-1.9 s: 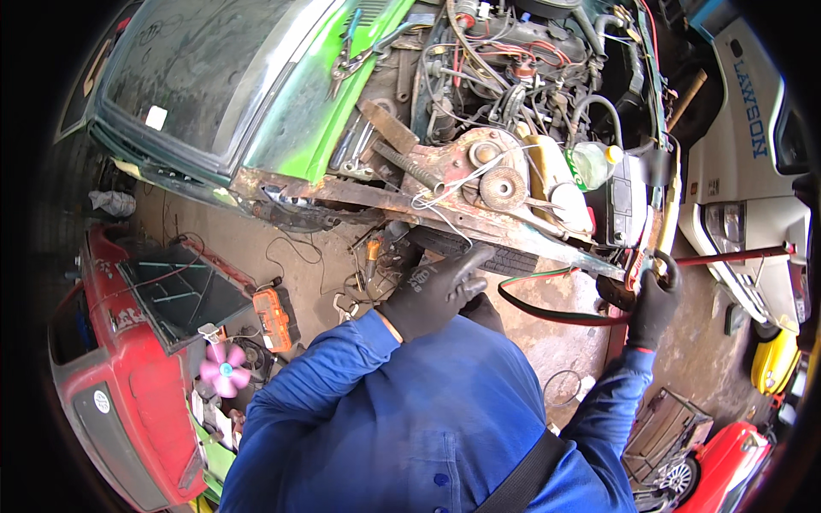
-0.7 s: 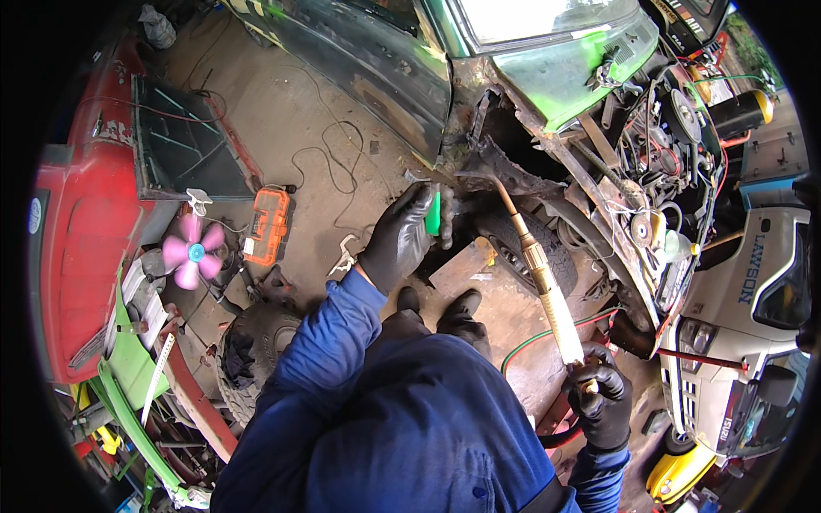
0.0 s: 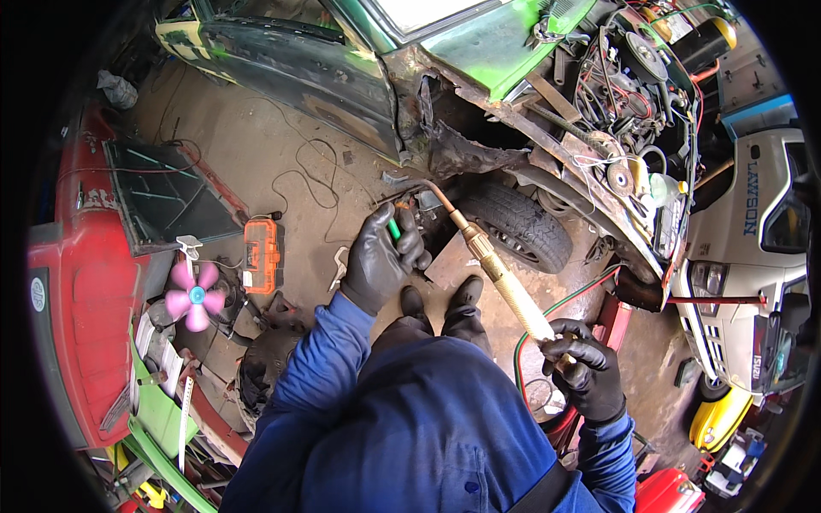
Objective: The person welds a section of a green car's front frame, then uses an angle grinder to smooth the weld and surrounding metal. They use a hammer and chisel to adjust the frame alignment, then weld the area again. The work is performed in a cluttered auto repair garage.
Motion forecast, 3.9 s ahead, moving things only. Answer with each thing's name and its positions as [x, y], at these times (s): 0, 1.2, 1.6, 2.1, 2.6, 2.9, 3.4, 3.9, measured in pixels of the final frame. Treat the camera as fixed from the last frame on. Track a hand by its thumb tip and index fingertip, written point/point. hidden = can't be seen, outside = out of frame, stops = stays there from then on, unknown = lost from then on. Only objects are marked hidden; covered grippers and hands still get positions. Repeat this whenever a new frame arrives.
brass gas welding torch with hoses: [496, 272] [481, 249] [492, 263] [510, 272] [545, 273] [550, 272] [543, 279] [492, 286]
green lighter: [394, 230] hidden hidden hidden [624, 206] hidden hidden hidden
bent metal filler wire: [591, 162] [591, 162] [591, 162] [591, 162] [591, 162] [576, 167] [542, 181] [488, 202]
left hand: [379, 196]/[400, 218] [485, 252]/[487, 255] [497, 273]/[499, 270] [515, 278]/[510, 282] [621, 206]/[618, 191] [602, 171]/[597, 163] [632, 167]/[626, 156] [435, 224]/[451, 214]
right hand: [577, 375]/[544, 351] [524, 330]/[512, 308] [531, 327]/[520, 322] [543, 343]/[530, 333] [568, 330]/[556, 326] [569, 334]/[559, 329] [566, 338]/[554, 333] [515, 350]/[499, 344]

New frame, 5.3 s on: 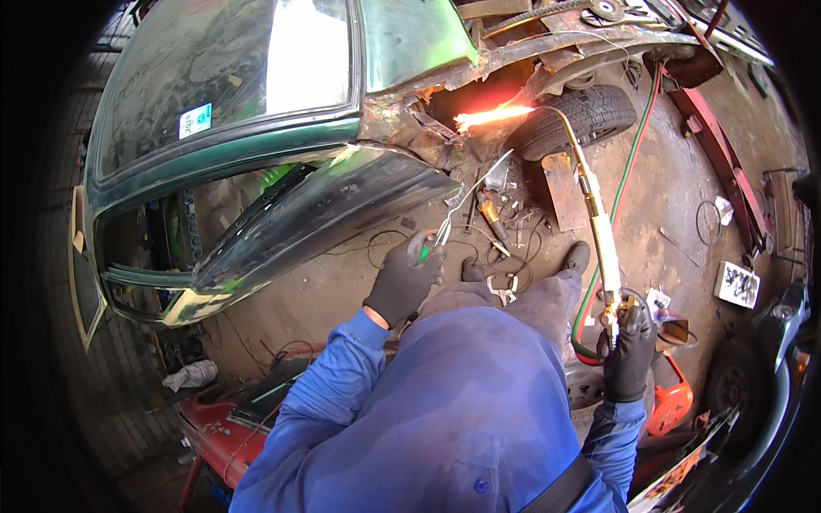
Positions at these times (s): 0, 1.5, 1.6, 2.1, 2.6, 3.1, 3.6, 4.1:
brass gas welding torch with hoses: [599, 221] [566, 229] [566, 228] [563, 229] [601, 233] [605, 232] [560, 227] [511, 222]
green lighter: [423, 253] [404, 260] [405, 261] [455, 278] [512, 311] [499, 330] [404, 245] [377, 223]
bent metal filler wire: [462, 201] [422, 187] [424, 188] [495, 256] [566, 295] [567, 304] [454, 188] [413, 170]
left hand: [443, 254]/[443, 236] [409, 226]/[420, 231] [410, 227]/[420, 232] [469, 283]/[478, 276] [528, 314]/[542, 288] [543, 308]/[545, 318] [431, 235]/[433, 224] [398, 211]/[397, 202]
right hand: [637, 305]/[616, 299] [606, 318]/[582, 306] [605, 318]/[578, 306] [607, 318]/[584, 304] [622, 323]/[610, 308] [627, 325]/[615, 307] [598, 318]/[571, 304] [561, 302]/[536, 292]

